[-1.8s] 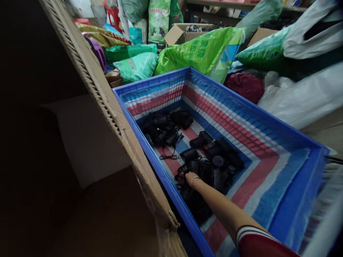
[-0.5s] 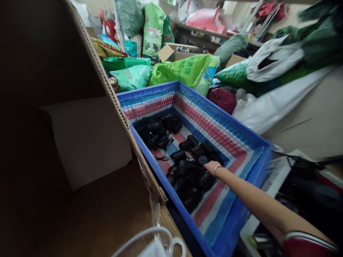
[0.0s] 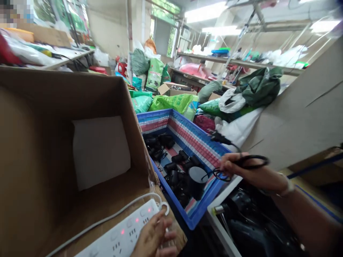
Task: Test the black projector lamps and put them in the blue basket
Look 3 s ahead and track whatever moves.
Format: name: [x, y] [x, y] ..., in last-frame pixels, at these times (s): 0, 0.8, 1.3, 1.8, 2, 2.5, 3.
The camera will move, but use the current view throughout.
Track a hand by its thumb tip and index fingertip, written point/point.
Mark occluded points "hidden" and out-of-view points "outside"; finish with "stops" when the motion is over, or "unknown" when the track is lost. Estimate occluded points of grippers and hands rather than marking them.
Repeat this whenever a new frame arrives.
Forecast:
black projector lamp with cord: [196, 181] [175, 230] [182, 235] outside outside outside [81, 248]
right hand: [223, 164]/[224, 173] [229, 234]/[216, 218] outside/[180, 243] [191, 196]/[194, 189] [183, 212]/[180, 198] [158, 210]/[156, 217] [146, 221]/[138, 225]

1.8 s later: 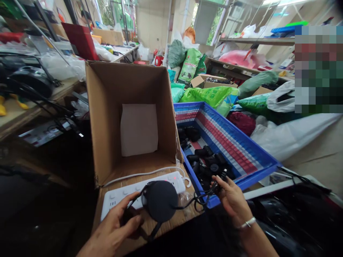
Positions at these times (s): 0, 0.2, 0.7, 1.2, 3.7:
black projector lamp with cord: [160, 201] [147, 199] [133, 187] [133, 180] [171, 178]
left hand: [141, 210]/[139, 194] [131, 211]/[130, 195] [124, 200]/[124, 188] [123, 189]/[122, 178] [150, 191]/[153, 172]
right hand: [215, 176]/[219, 173] [205, 186]/[203, 177] [185, 177]/[182, 181] [174, 181]/[168, 181] [182, 182]/[185, 167]

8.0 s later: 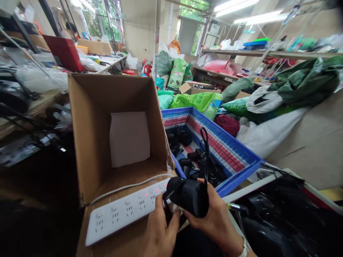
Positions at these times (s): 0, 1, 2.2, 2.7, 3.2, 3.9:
black projector lamp with cord: [188, 196] [132, 172] [158, 182] [149, 182] [156, 182] [173, 190]
left hand: [179, 208]/[167, 193] [120, 193]/[110, 186] [129, 195]/[126, 189] [129, 195]/[127, 188] [134, 194]/[132, 190] [155, 217]/[156, 201]
right hand: [188, 208]/[197, 182] [166, 185]/[163, 192] [170, 197]/[163, 194] unknown

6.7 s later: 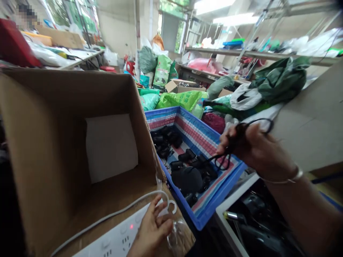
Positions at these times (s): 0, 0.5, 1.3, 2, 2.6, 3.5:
black projector lamp with cord: [187, 179] [153, 213] [149, 223] outside [121, 219] [107, 216]
left hand: [167, 217]/[161, 195] [140, 230]/[142, 199] [133, 248]/[126, 228] outside outside [87, 256]/[79, 236]
right hand: [255, 125]/[234, 138] [207, 216]/[189, 182] [148, 239]/[164, 195] [168, 221]/[164, 215] outside [152, 224]/[147, 232]

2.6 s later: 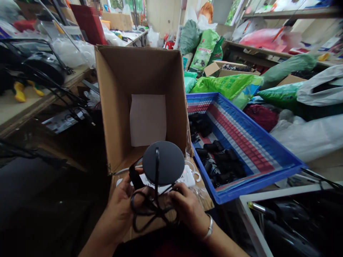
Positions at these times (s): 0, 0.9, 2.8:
black projector lamp with cord: [163, 163] [154, 158] [168, 168]
left hand: [151, 186]/[143, 175] [149, 169]/[140, 161] [155, 178]/[150, 169]
right hand: [175, 199]/[167, 197] [182, 178]/[178, 181] unknown

